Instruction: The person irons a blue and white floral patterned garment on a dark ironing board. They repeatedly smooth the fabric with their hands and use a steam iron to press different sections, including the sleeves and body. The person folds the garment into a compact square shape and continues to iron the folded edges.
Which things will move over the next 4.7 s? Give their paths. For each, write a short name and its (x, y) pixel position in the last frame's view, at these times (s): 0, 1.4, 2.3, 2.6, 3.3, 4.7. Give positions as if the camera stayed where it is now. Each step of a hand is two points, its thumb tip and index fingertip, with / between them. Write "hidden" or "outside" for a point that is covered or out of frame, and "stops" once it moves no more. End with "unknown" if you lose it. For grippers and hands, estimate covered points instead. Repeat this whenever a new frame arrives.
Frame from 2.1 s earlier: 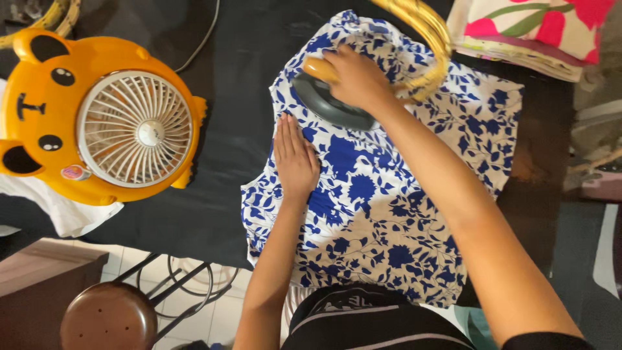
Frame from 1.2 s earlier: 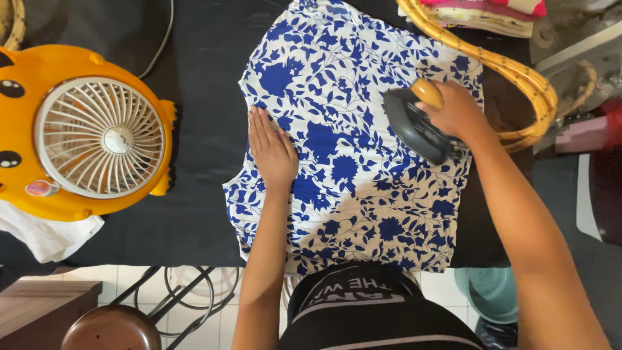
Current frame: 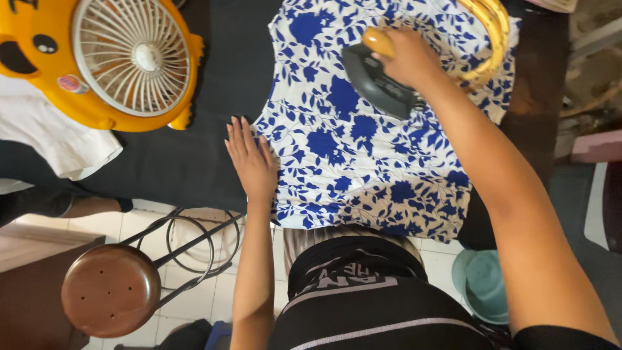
steam iron with wooden handle and yellow hose: (381, 76) (393, 92) (298, 88) (335, 140) (296, 143) (258, 177)
blue and white floral garment: (369, 112) (370, 116) (371, 110) (375, 111) (381, 105) (360, 132)
left hand: (263, 138)/(244, 119) (250, 152)/(234, 138) (246, 152)/(227, 139) (245, 155)/(225, 145) (259, 194)/(253, 203) (233, 213)/(220, 208)
right hand: (376, 57)/(381, 36) (385, 86)/(390, 68) (296, 74)/(291, 45) (338, 132)/(330, 109) (297, 137)/(285, 115) (251, 172)/(234, 153)

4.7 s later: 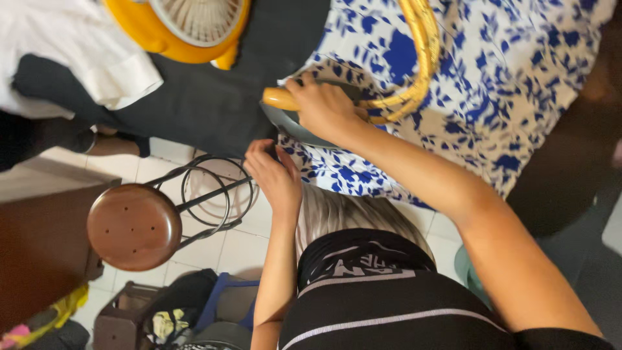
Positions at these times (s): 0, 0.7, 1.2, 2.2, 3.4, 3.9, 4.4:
steam iron with wooden handle and yellow hose: (311, 115) (507, 172) (493, 151) (566, 140) (591, 21) outside outside
blue and white floral garment: (428, 78) (404, 88) stops
left hand: (282, 148)/(270, 140) (333, 109)/(330, 83) (353, 92)/(355, 67) (371, 71)/(373, 44) outside outside outside
right hand: (304, 109)/(289, 85) (495, 161)/(508, 144) (482, 145)/(486, 122) (562, 123)/(580, 112) (577, 19)/outside outside outside

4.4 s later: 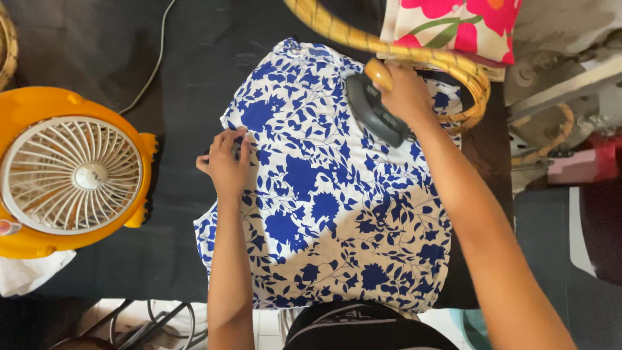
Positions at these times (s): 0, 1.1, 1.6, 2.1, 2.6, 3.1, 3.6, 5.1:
steam iron with wooden handle and yellow hose: (381, 103) (341, 50) (344, 95) (299, 55) (314, 119) (258, 95) (191, 59) (214, 123)
blue and white floral garment: (332, 180) (343, 181) (343, 183) (352, 186) (352, 183) (355, 183) (360, 184) (350, 173)
left hand: (247, 141)/(245, 133) (219, 121)/(214, 124) (218, 120)/(214, 125) (220, 120)/(214, 122) (215, 122)/(215, 124) (219, 125)/(212, 128) (223, 129)/(209, 130) (238, 188)/(230, 175)
right hand: (376, 86)/(383, 73) (340, 23)/(350, 10) (331, 81)/(340, 67) (295, 29)/(302, 15) (306, 110)/(309, 93) (255, 79)/(245, 56) (191, 42)/(165, 36) (346, 253)/(352, 224)

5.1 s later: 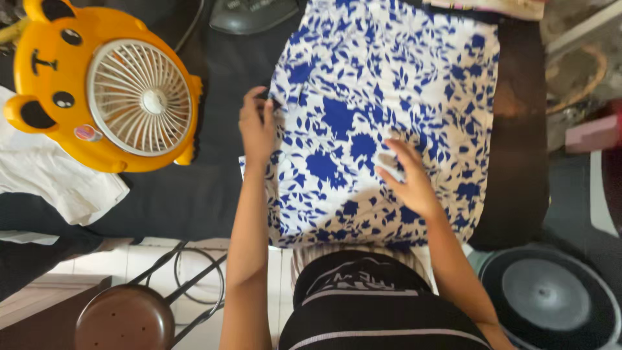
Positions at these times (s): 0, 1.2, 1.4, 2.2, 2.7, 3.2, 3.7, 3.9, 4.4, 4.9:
blue and white floral garment: (374, 126) (388, 188) (394, 186) (384, 137) (382, 124) (394, 117) (385, 106) (384, 102) (384, 105) (392, 112)
left hand: (271, 105)/(264, 93) (298, 255)/(282, 260) (285, 253)/(276, 252) (248, 207)/(245, 194) (270, 210)/(261, 184) (265, 188)/(258, 181) (256, 180)/(248, 179) (261, 187)/(250, 179) (259, 195)/(249, 180) (254, 184)/(247, 182)
right hand: (377, 171)/(384, 142) (474, 259)/(473, 258) (487, 265)/(506, 259) (432, 210)/(437, 197) (338, 187)/(335, 177) (344, 139)/(347, 124) (322, 98)/(320, 92) (286, 97)/(268, 87) (306, 93)/(302, 83) (338, 126)/(346, 120)

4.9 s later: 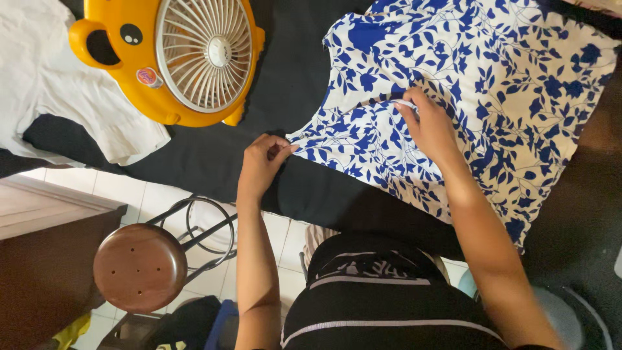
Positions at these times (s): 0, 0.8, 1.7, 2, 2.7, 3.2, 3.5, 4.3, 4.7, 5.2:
blue and white floral garment: (462, 102) (453, 103) (450, 110) (452, 106) (449, 93) stops
left hand: (296, 150)/(288, 147) (304, 154)/(292, 142) (382, 101)/(385, 89) (375, 95)/(381, 81) (377, 140)/(373, 110) (377, 142)/(369, 110) (373, 146)/(364, 114) (390, 130)/(389, 103) (385, 133)/(381, 102) (380, 125)/(379, 95)
right hand: (397, 107)/(406, 102) (399, 123)/(409, 108) (532, 195)/(541, 193) (539, 168)/(546, 167) (506, 187)/(521, 174) (515, 181)/(519, 173) (462, 174)/(479, 154) (521, 172)/(530, 164) (480, 175)/(501, 149) (420, 86)/(441, 47)

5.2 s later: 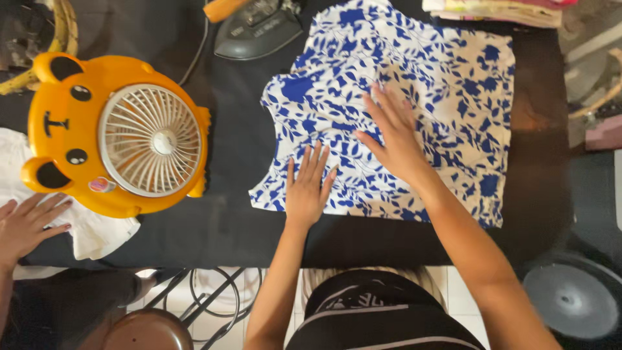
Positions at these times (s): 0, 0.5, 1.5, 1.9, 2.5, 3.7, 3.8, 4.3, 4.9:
steam iron with wooden handle and yellow hose: (257, 27) (256, 24) (438, 197) (449, 193) (456, 191) (397, 183) (387, 170) (383, 186) (357, 169)
left hand: (334, 174)/(325, 148) (325, 170)/(321, 145) (331, 165)/(332, 142) (332, 164)/(332, 141) (325, 165)/(324, 144) (320, 170)/(318, 149) (318, 170)/(316, 148) (290, 171)/(285, 161) (292, 144)/(288, 141)
right hand: (358, 134)/(365, 97) (241, 19)/(241, 7) (432, 204)/(435, 184) (449, 199)/(434, 153) (458, 186)/(443, 164) (401, 172)/(389, 147) (391, 155)/(384, 133) (386, 175)/(372, 153) (364, 160)/(356, 135)

